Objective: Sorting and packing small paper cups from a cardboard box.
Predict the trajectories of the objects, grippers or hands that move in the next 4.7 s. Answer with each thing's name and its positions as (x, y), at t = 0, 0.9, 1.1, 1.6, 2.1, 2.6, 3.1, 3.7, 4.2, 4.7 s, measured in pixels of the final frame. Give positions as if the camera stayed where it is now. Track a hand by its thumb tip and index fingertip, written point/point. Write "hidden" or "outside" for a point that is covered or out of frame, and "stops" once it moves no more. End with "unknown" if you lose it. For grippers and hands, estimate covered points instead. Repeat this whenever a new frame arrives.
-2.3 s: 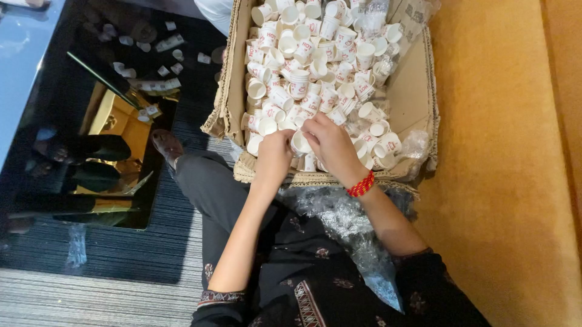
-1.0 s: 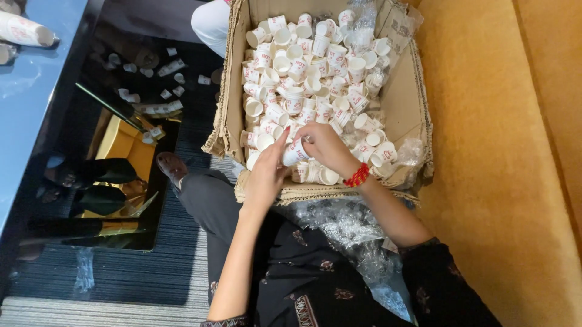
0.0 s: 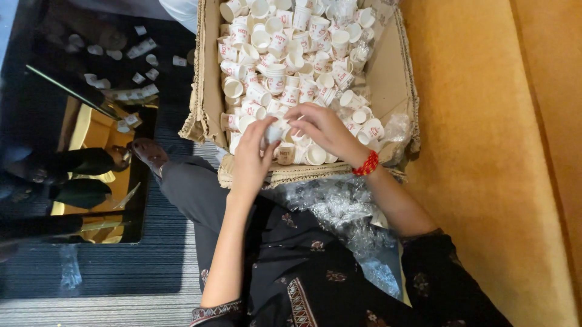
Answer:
first stack of white paper cups: (275, 133) (311, 139) (306, 142) (316, 147) (315, 148) (311, 146) (311, 146) (312, 144) (312, 139) (312, 139)
white paper cup with red print: hidden hidden hidden hidden (350, 129) (337, 135) hidden hidden hidden hidden
left hand: (275, 142)/(272, 117) (305, 155)/(315, 121) (304, 159)/(308, 122) (313, 159)/(324, 117) (312, 163)/(320, 118) (310, 163)/(314, 123) (312, 161)/(313, 122) (311, 158)/(309, 121) (310, 161)/(307, 116) (309, 157)/(307, 117)
right hand: (292, 124)/(287, 120) (334, 120)/(330, 112) (331, 147)/(329, 136) (328, 150)/(322, 134) (361, 125)/(355, 116) (340, 142)/(340, 120) (332, 134)/(330, 112) (322, 144)/(321, 124) (317, 135)/(319, 137) (341, 122)/(339, 120)

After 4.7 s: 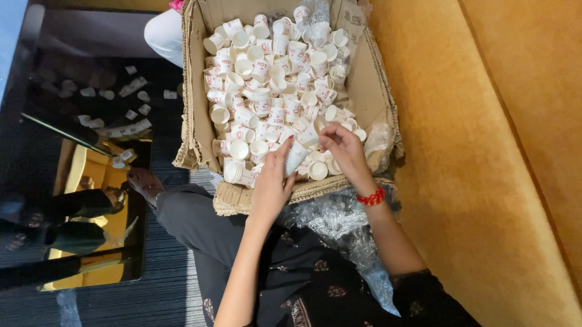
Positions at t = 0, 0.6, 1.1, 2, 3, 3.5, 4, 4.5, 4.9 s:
short bunch of red-printed paper cups: hidden hidden hidden hidden (336, 114) (336, 114) (336, 114) (328, 110) (317, 132)
white paper cup with red print: hidden hidden hidden hidden (335, 164) (321, 143) hidden hidden hidden
right hand: (322, 138)/(319, 137) (303, 160)/(300, 152) (308, 155)/(315, 149) (371, 165)/(367, 166) (335, 160)/(330, 155) (327, 134)/(325, 125) (318, 138)/(314, 132) (337, 119)/(333, 114) (327, 143)/(323, 114)

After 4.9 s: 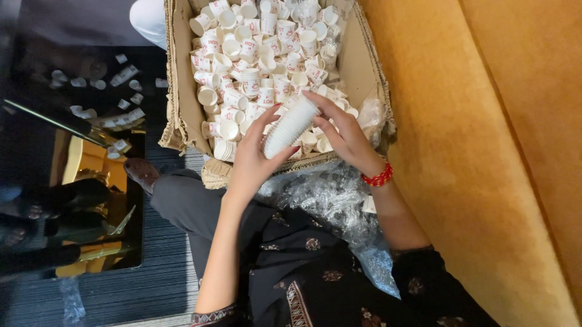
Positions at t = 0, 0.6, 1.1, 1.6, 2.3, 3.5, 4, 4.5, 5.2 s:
first stack of white paper cups: (291, 126) (230, 156) (242, 152) (236, 155) (81, 218) outside stops
clear plastic sleeve: hidden hidden hidden hidden hidden hidden hidden (267, 186) (172, 208)
left hand: (293, 148)/(275, 105) (202, 152)/(234, 142) (211, 134)/(238, 131) (194, 144)/(222, 135) (17, 256)/(9, 236) (207, 214)/(205, 202) (224, 235)/(215, 238) (271, 212)/(267, 194) (165, 215)/(165, 206)
right hand: (314, 119)/(309, 89) (262, 190)/(261, 169) (333, 136)/(326, 132) (295, 164)/(291, 160) (123, 222)/(92, 196) (248, 213)/(242, 207) (321, 185)/(321, 182) (286, 193)/(284, 189) (374, 206)/(370, 193)

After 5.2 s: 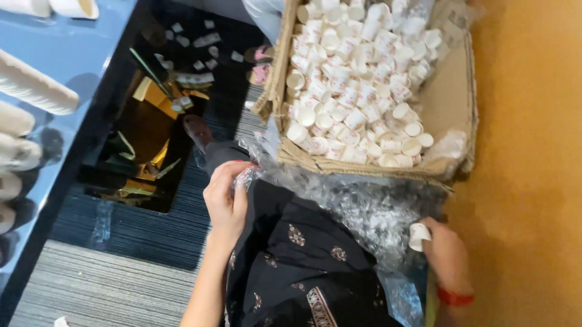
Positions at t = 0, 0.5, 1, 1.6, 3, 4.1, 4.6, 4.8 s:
first stack of white paper cups: (35, 84) (35, 84) (35, 84) (35, 84) (204, 158) (319, 204) (321, 217) (318, 240)
clear plastic sleeve: (255, 173) (207, 208) outside outside (192, 160) (322, 213) (323, 225) (321, 250)
left hand: (246, 178)/(250, 169) (157, 143)/(166, 149) outside outside (113, 110)/(123, 119) (282, 153)/(281, 163) (296, 157)/(295, 165) (303, 166)/(303, 173)
right hand: (422, 235)/(420, 222) (206, 138)/(189, 105) (3, 53)/outside outside (160, 98)/(158, 105) (315, 144)/(293, 154) (326, 151)/(307, 156) (330, 163)/(323, 176)

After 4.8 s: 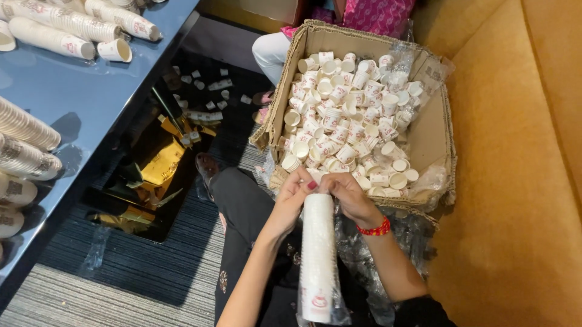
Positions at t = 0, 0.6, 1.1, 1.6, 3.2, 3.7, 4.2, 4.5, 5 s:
first stack of white paper cups: (318, 256) (307, 237) (301, 231) (158, 140) hidden hidden (89, 115) stops
clear plastic sleeve: (321, 259) (311, 239) (306, 233) (167, 138) hidden hidden (89, 115) stops
left hand: (308, 180)/(307, 186) (283, 175)/(280, 174) (272, 197)/(270, 189) (127, 214)/(114, 205) unknown
right hand: (331, 179)/(325, 192) (304, 184)/(303, 189) (281, 176)/(277, 183) (147, 170)/(145, 147) (389, 180)/(389, 164) (425, 177)/(426, 161) (437, 157)/(441, 139) (511, 121)/(517, 91) (495, 136)/(501, 110)

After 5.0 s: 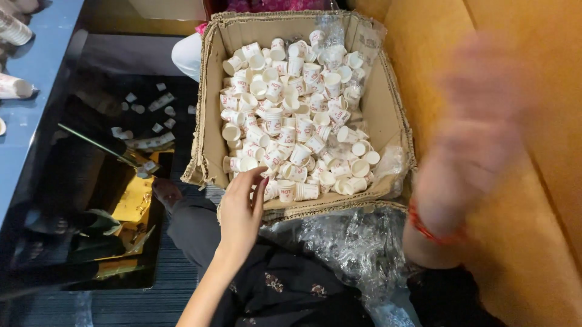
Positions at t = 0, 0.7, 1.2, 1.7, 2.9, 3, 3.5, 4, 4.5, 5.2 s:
second stack of white paper cups: (226, 177) (226, 177) (213, 175) (251, 175) (250, 186) (252, 190) (254, 193) (255, 194) (260, 191) (273, 174)
white paper cup with red print: hidden hidden hidden hidden hidden hidden (304, 169) (284, 165) hidden hidden
left hand: (266, 183)/(265, 175) (255, 240)/(250, 236) (228, 190)/(231, 180) (267, 186)/(247, 151) (279, 186)/(259, 164) (280, 188)/(260, 160) (282, 189)/(263, 162) (287, 195)/(263, 156) (290, 192)/(275, 153) (285, 186)/(272, 151)
right hand: (396, 126)/(393, 95) (239, 167)/(245, 164) (235, 184)/(235, 177) (266, 184)/(264, 171) (278, 173)/(276, 169) (277, 180)/(272, 177) (309, 166)/(312, 164) (294, 162)/(299, 164) (292, 171)/(290, 171) (298, 166)/(294, 156)

